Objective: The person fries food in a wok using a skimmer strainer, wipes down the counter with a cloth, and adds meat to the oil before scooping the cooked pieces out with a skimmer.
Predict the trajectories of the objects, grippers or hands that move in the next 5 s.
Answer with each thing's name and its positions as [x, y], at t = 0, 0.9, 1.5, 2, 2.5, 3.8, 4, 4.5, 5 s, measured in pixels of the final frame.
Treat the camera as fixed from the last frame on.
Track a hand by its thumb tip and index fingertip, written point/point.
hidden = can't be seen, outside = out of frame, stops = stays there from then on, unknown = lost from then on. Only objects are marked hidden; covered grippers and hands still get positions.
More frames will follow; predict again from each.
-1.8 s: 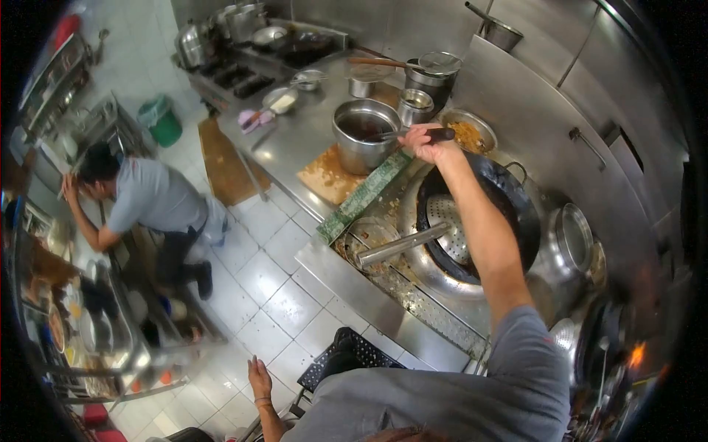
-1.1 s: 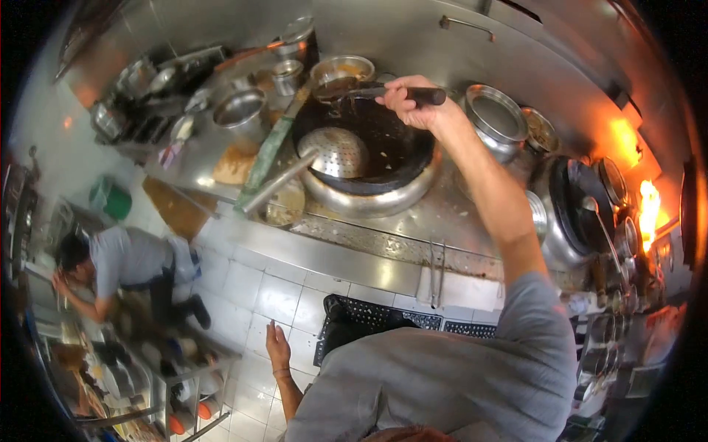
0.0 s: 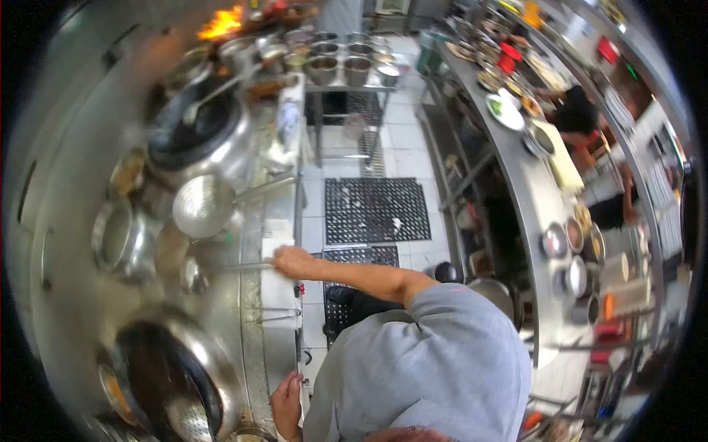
small steel mixing bowl: [554, 242] [554, 242] [550, 236] [376, 241] [267, 419] outside outside outside outside
metal tongs: [273, 315] [273, 315] [273, 315] [273, 315] [260, 319] [134, 372] [122, 389] [130, 408] [159, 427]
meat pieces: [554, 244] [554, 244] [547, 237] [375, 240] [265, 423] outside outside outside outside
left hand: [294, 381]/[296, 375] [327, 277]/[319, 265] [408, 220]/[404, 218] [369, 274]/[362, 274] [292, 427]/[295, 432] outside outside outside outside
right hand: [281, 270]/[270, 262] [424, 243]/[421, 242] [539, 247]/[536, 251] [401, 240]/[392, 238] [276, 331]/[268, 313] [129, 365]/[123, 358] [125, 381]/[118, 372] [129, 401]/[124, 396] [147, 416]/[140, 412]

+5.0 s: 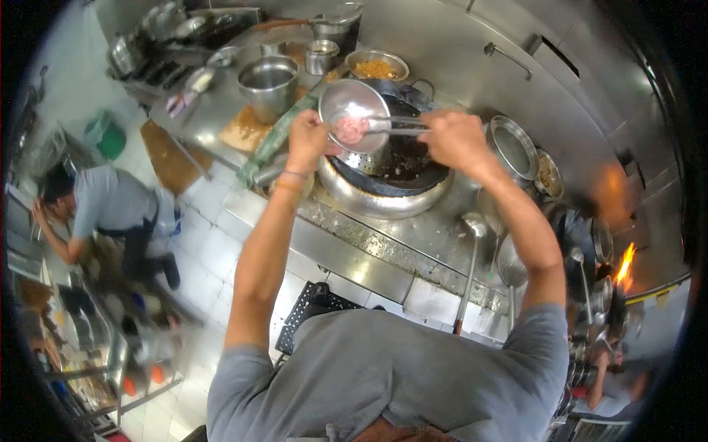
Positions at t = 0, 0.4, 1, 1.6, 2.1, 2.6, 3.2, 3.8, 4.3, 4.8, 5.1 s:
small steel mixing bowl: [355, 116] [340, 121] [366, 112] [333, 119] [320, 112] [323, 111] [362, 112] [366, 115] [336, 106] [323, 96] [366, 108]
metal tongs: [395, 125] [431, 109] [396, 118] [433, 111] [429, 107] [427, 89] [424, 101] [424, 97] [456, 121] [470, 121] [493, 131]
meat pieces: [351, 129] [342, 133] [364, 123] [410, 115] [414, 110] [396, 94] [371, 126] [374, 116] [426, 123] [407, 132] [407, 132]
left hand: [329, 125]/[323, 126] [320, 130]/[313, 130] [337, 120]/[331, 120] [309, 130]/[304, 131] [294, 126]/[290, 125] [301, 125]/[296, 125] [339, 123]/[332, 123] [341, 125]/[337, 122] [312, 118]/[309, 118] [296, 111]/[294, 110] [337, 119]/[334, 120]
right hand: [428, 134]/[433, 127] [453, 122]/[456, 116] [424, 128]/[429, 122] [450, 119]/[457, 119] [444, 108]/[451, 106] [442, 100]/[448, 97] [443, 116]/[446, 105] [453, 110]/[453, 102] [478, 135]/[481, 128] [475, 136]/[485, 134] [503, 145]/[508, 140]

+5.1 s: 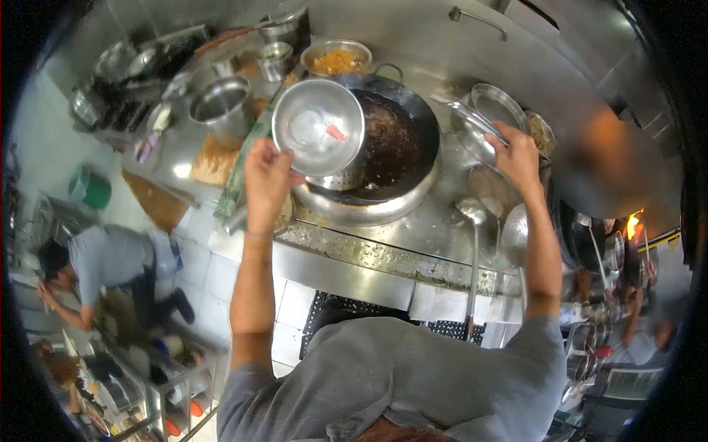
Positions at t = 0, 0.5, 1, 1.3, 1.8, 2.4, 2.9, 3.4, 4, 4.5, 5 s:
small steel mixing bowl: [319, 127] [428, 135] [361, 240] [312, 388] outside outside hidden hidden hidden hidden hidden
metal tongs: [476, 118] [430, 156] [499, 112] hidden hidden hidden [431, 281] [438, 299] stops
wire mesh strainer with green handle: [490, 189] [490, 189] [490, 189] [490, 189] [490, 189] [490, 189] [490, 189] [490, 189] [487, 181] [390, 112] [370, 107]
left hand: [289, 150]/[285, 151] [360, 161]/[357, 158] [281, 296]/[275, 296] [286, 418]/[270, 413] [325, 441]/[324, 441] outside outside outside [335, 401]/[331, 400] [310, 367]/[307, 363] [260, 379]/[257, 379]
right hand: [490, 134]/[494, 125] [461, 172]/[460, 161] [512, 127]/[515, 130] [509, 135]/[513, 131] [489, 171]/[488, 164] [457, 245]/[450, 242] [424, 309]/[442, 285] [432, 331]/[451, 305] [490, 264]/[500, 246] [439, 207]/[437, 211] [427, 190]/[424, 194]

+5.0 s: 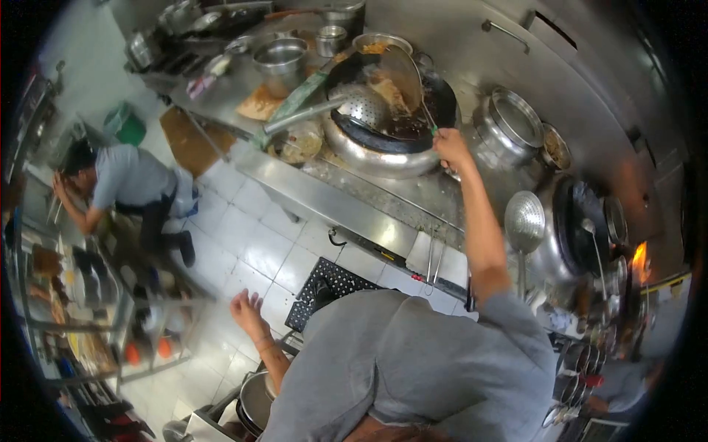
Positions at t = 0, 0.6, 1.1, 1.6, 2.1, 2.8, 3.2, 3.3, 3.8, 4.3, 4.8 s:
wire mesh strainer with green handle: [403, 80] [414, 60] [408, 88] [384, 101] [348, 72] [409, 81] [406, 98] [401, 98] [389, 94] hidden hidden
perforated steel skimmer: [360, 106] [360, 106] [362, 106] [323, 63] [302, 121] [298, 143] [295, 142] [297, 143] [300, 167] [264, 348] hidden
meat pieces: [386, 92] [386, 92] [377, 100] [368, 109] [337, 87] [315, 139] [309, 140] [307, 140] [305, 150] [260, 297] hidden
left hand: [243, 294]/[239, 295] [281, 203]/[280, 198] [297, 128]/[297, 113] [303, 135]/[300, 136] [305, 183]/[301, 189] [310, 188]/[310, 195] [313, 193]/[312, 200] [319, 191]/[317, 198] [342, 230]/[341, 238] [353, 390]/[347, 386] outside
right hand: [438, 135]/[435, 140] [448, 154]/[445, 149] [439, 164]/[437, 166] [425, 161]/[419, 158] [396, 151]/[392, 149] [434, 149]/[438, 136] [422, 175]/[432, 152] [423, 177]/[433, 154] [429, 169]/[433, 148] [408, 177]/[407, 157] [406, 184]/[407, 168]

